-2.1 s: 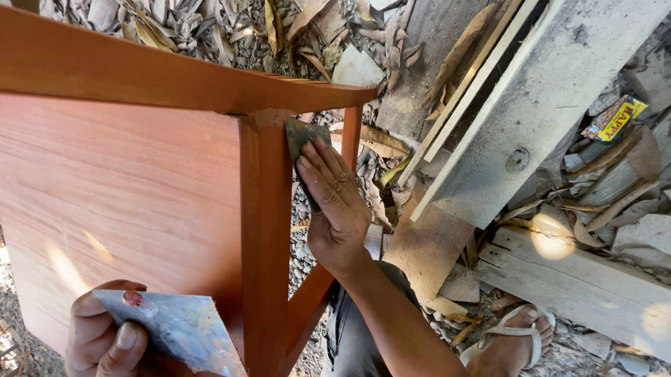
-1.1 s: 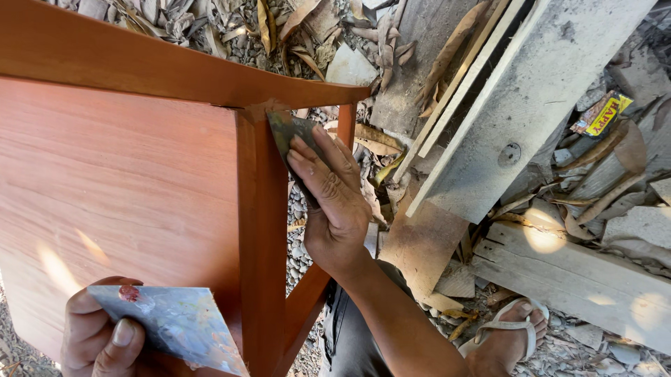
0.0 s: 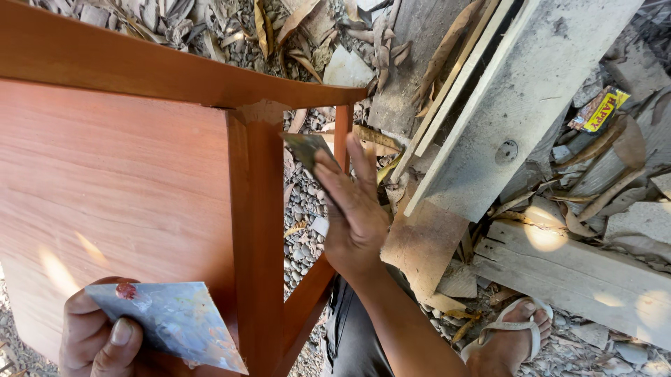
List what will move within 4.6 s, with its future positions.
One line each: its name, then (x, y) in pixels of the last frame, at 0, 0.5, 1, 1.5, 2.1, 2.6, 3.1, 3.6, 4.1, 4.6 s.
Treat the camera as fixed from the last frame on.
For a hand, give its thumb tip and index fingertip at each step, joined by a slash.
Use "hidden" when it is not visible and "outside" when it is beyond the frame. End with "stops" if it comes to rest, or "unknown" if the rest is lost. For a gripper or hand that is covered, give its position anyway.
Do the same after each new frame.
blue-gray metal scraper with a red putty blob: (172, 319) (175, 312) (184, 304) (184, 305) (184, 305) (183, 305) (182, 304) (179, 307) (179, 309) (169, 310)
dark metal scraper with brown putty smears: (310, 153) (313, 135) (357, 134) (323, 135) (302, 135) (291, 142) (274, 147) (298, 120) (280, 137) (340, 158)
left hand: (126, 323)/(118, 303) (123, 322)/(121, 291) (129, 311)/(129, 288) (133, 312)/(129, 278) (133, 311)/(132, 289) (131, 315)/(128, 287) (132, 316)/(129, 294) (134, 317)/(128, 296) (127, 319)/(128, 293) (123, 320)/(120, 305)
right hand: (327, 179)/(313, 166) (328, 165)/(323, 137) (380, 124)/(380, 106) (331, 146)/(329, 117) (312, 161)/(310, 130) (304, 172)/(301, 141) (309, 176)/(292, 169) (322, 157)/(316, 135) (306, 168)/(291, 153) (366, 167)/(362, 157)

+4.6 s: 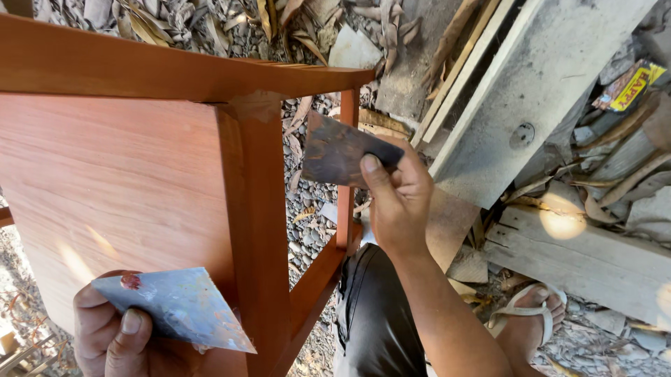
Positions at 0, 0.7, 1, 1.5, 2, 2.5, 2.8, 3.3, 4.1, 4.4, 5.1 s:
blue-gray metal scraper with a red putty blob: (178, 305) (154, 327) (157, 328) (154, 328) (178, 302) (196, 267) (288, 348) outside (203, 329) (216, 305) (222, 311)
dark metal scraper with brown putty smears: (344, 153) (304, 132) (302, 133) (308, 148) (359, 190) (399, 263) outside outside (448, 227) (432, 207) (388, 117)
left hand: (135, 314)/(132, 300) (114, 331)/(104, 308) (115, 333)/(103, 312) (112, 330)/(101, 308) (134, 319)/(127, 292) (157, 292)/(140, 255) (242, 367)/(247, 318) outside (180, 352)/(160, 321) (186, 335)/(170, 301) (181, 343)/(161, 273)
right hand: (370, 162)/(366, 152) (311, 153)/(316, 128) (305, 156)/(311, 130) (317, 163)/(327, 146) (378, 197)/(389, 181) (429, 297)/(443, 248) outside outside (501, 256)/(481, 194) (465, 204)/(443, 168) (403, 143)/(383, 136)

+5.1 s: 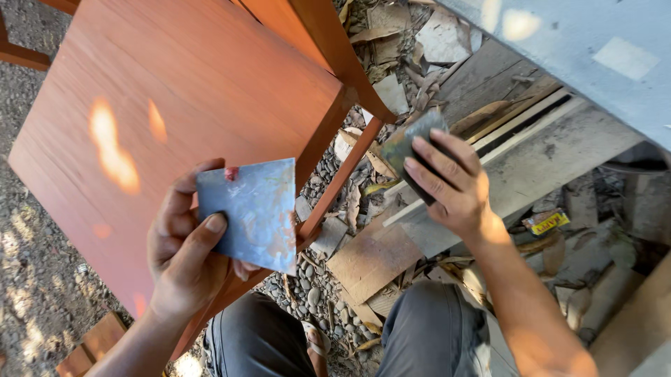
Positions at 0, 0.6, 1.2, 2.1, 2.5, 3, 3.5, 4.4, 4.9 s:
blue-gray metal scraper with a red putty blob: (252, 214) (233, 221) (250, 212) stops
dark metal scraper with brown putty smears: (416, 150) (404, 131) (372, 135) (362, 133) (361, 132) (366, 127) (364, 129) (374, 126) (367, 125)
left hand: (217, 219)/(220, 164) (210, 217)/(197, 176) (219, 219)/(216, 168) (216, 220)/(216, 169) stops
right hand: (414, 171)/(408, 159) (407, 144)/(410, 122) (374, 147)/(382, 120) (365, 147)/(370, 123) (365, 149)/(370, 123) (369, 144)/(375, 120) (368, 147)/(372, 122) (378, 142)/(382, 121) (373, 144)/(378, 122)

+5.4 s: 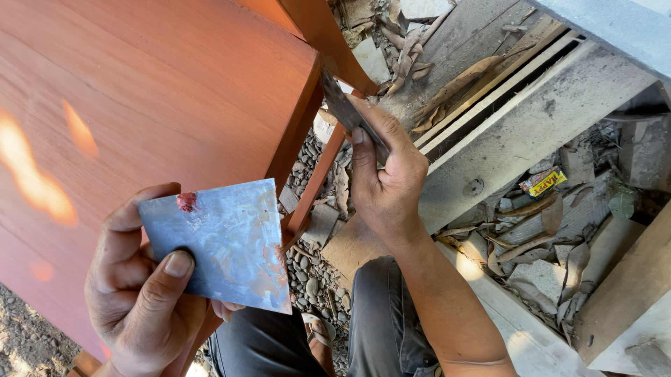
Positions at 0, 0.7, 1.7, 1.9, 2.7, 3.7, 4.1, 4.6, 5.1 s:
blue-gray metal scraper with a red putty blob: (220, 243) (220, 241) (214, 240) (215, 237) (163, 263) (237, 248) (393, 312) outside (483, 334)
dark metal scraper with brown putty smears: (348, 112) (395, 124) (411, 189) (431, 231) (458, 228) (438, 301) (466, 369) (570, 353) outside
left hand: (176, 260)/(168, 195) (180, 261)/(164, 192) (178, 260)/(159, 192) (181, 256)/(162, 188) (126, 274)/(118, 214) (197, 268)/(181, 205) (345, 323)/(352, 253) (399, 371)/(415, 287) (431, 320)/(456, 249)
right hand: (356, 129)/(355, 99) (398, 140)/(397, 121) (414, 201)/(408, 178) (462, 243)/(440, 208) (479, 239)/(479, 222) (439, 346)/(458, 303) outside outside outside

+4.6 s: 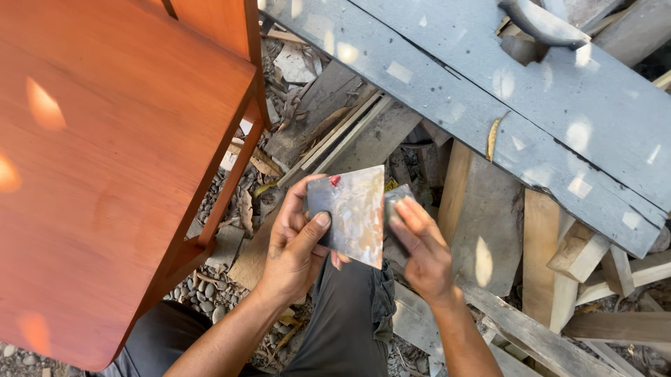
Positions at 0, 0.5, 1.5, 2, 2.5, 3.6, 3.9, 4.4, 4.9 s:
blue-gray metal scraper with a red putty blob: (349, 215) (358, 192) (365, 184) (318, 203) (318, 213) (298, 243) (139, 243) (133, 225) (132, 224)
dark metal scraper with brown putty smears: (398, 215) (460, 204) (440, 238) (478, 223) (482, 204) (418, 185) (356, 181) (298, 141) (266, 140)
left hand: (323, 216)/(324, 179) (334, 194)/(339, 150) (344, 184)/(350, 145) (302, 205)/(299, 171) (302, 213)/(300, 183) (275, 246)/(270, 211) (120, 267)/(69, 232) (109, 248)/(69, 221) (110, 245)/(69, 213)
right hand: (420, 241)/(398, 218) (480, 205)/(480, 174) (461, 238)/(455, 220) (471, 242)/(472, 218) (475, 219)/(469, 202) (427, 192)/(428, 177) (358, 193)/(362, 170) (305, 152)/(307, 131) (270, 152)/(278, 144)

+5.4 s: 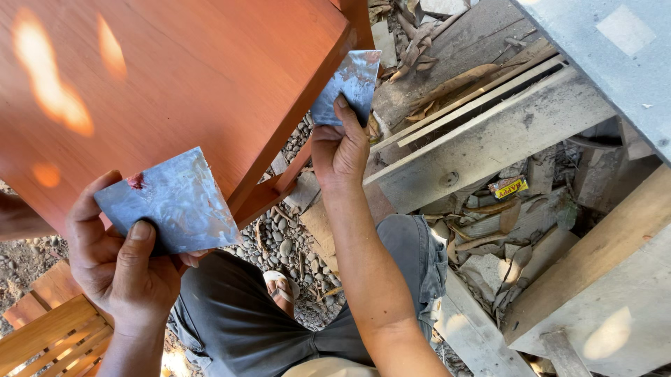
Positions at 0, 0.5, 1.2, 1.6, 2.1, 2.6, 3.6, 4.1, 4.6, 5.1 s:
blue-gray metal scraper with a red putty blob: (170, 205) (171, 208) (171, 205) (169, 204) (171, 204) (171, 203) (169, 204) (172, 203) (165, 205) (155, 191)
dark metal scraper with brown putty smears: (348, 89) (346, 121) (389, 105) (386, 72) (365, 51) (356, 61) (346, 69) (357, 57) (351, 150) (356, 221)
left hand: (142, 228)/(118, 190) (143, 229)/(114, 182) (143, 226)/(114, 187) (143, 225)/(117, 184) (141, 224)/(117, 185) (144, 225)/(116, 182) (144, 227)/(114, 185) (142, 224)/(119, 184) (140, 226)/(111, 185) (138, 224)/(98, 182)
right hand: (339, 102)/(351, 99) (342, 132)/(358, 117) (398, 112)/(407, 91) (375, 97)/(387, 71) (356, 92)/(368, 65) (350, 101)/(359, 72) (343, 114)/(348, 84) (349, 98)/(362, 68) (359, 165)/(364, 145) (378, 243)/(385, 217)

